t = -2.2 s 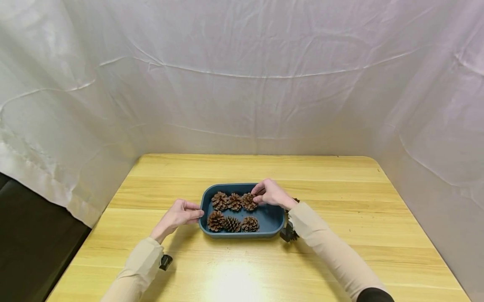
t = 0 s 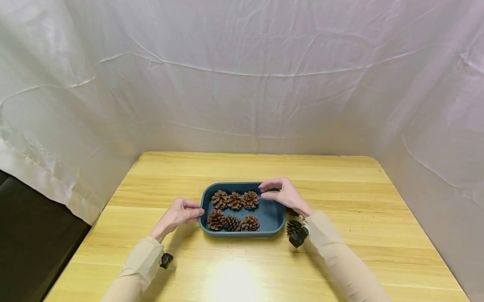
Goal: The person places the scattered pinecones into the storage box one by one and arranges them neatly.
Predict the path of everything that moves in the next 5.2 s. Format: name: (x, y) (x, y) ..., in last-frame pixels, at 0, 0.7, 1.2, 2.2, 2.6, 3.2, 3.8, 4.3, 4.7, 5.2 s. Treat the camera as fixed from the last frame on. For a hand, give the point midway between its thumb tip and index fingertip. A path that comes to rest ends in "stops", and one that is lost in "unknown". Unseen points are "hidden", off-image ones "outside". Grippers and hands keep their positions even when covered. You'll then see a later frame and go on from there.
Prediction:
brown pinecone: (293, 210) (293, 210) (293, 210) (292, 204) (293, 201) (294, 200) (295, 199) (294, 196) (293, 193) (292, 190)
right hand: (262, 192) (277, 192) (290, 194) (295, 204) (294, 204) (294, 203) (294, 202) (294, 197) (295, 193) (296, 188)

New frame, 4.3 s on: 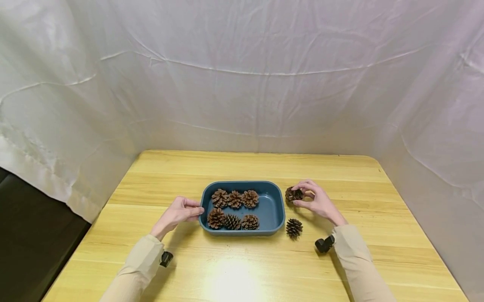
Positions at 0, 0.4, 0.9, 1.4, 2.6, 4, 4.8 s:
brown pinecone: (294, 195) (293, 192) (292, 189) (290, 186) (273, 190) (268, 195) (268, 199)
right hand: (294, 197) (295, 193) (296, 187) (296, 183) (276, 188) (270, 193) (270, 193)

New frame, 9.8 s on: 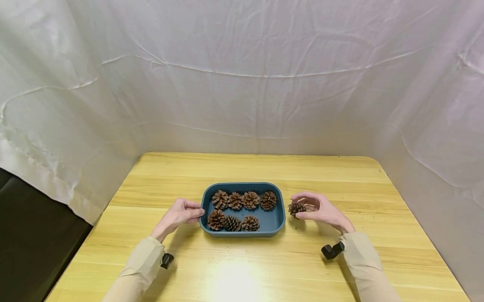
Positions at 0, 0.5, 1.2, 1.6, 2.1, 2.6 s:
brown pinecone: (297, 210) (294, 206) (286, 204) (280, 206) (276, 209) (274, 214)
right hand: (296, 208) (293, 205) (287, 201) (282, 204) (276, 208) (274, 213)

